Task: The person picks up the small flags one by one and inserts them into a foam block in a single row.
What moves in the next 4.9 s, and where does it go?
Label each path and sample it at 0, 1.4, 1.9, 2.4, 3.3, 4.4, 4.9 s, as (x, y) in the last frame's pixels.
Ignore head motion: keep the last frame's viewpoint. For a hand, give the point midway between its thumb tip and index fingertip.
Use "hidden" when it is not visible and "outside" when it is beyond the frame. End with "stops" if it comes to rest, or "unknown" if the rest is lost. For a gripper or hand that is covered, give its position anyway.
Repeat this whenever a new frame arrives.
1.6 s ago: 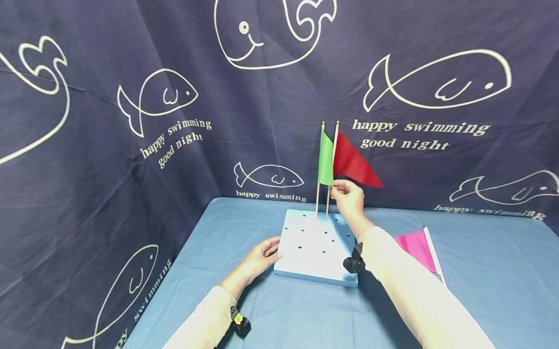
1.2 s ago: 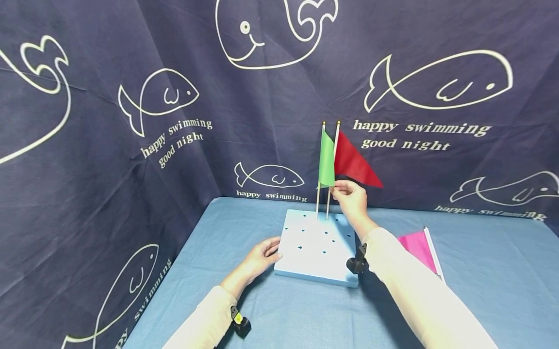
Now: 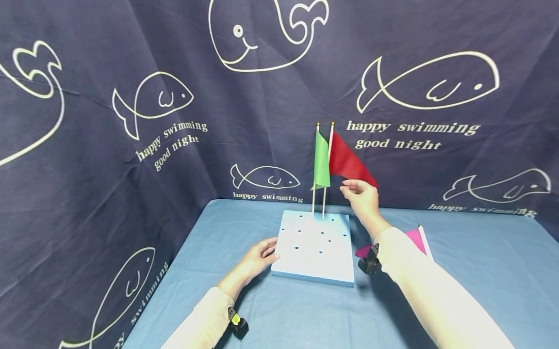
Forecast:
right hand: (348, 186) (371, 188) (382, 192) (393, 196) (408, 205) (429, 226) (434, 243)

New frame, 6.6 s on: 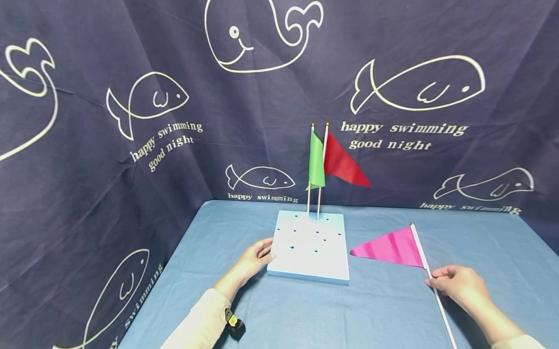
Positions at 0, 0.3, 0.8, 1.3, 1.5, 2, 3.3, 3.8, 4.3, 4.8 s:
pink triangular flag on a stick: (405, 249) (405, 249) (413, 249) (418, 248) (420, 247) (421, 241) (405, 206) (401, 192) (395, 178) (385, 168)

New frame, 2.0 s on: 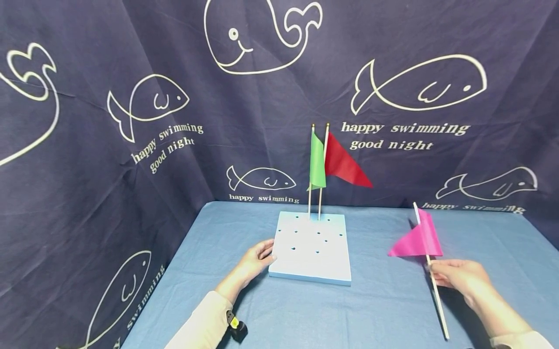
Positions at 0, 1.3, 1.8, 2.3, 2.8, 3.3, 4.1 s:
pink triangular flag on a stick: (423, 241) (407, 206) (402, 192) (396, 179) (386, 168) (376, 162) (360, 159)
right hand: (435, 269) (407, 234) (401, 220) (390, 206) (373, 195) (363, 186) (346, 181)

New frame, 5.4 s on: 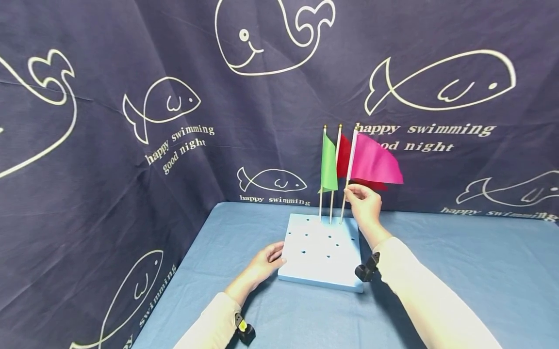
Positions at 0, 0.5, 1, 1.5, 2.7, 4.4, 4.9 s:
pink triangular flag on a stick: (369, 163) (369, 164) (375, 166) (381, 168) (366, 163) (393, 174) (377, 167)

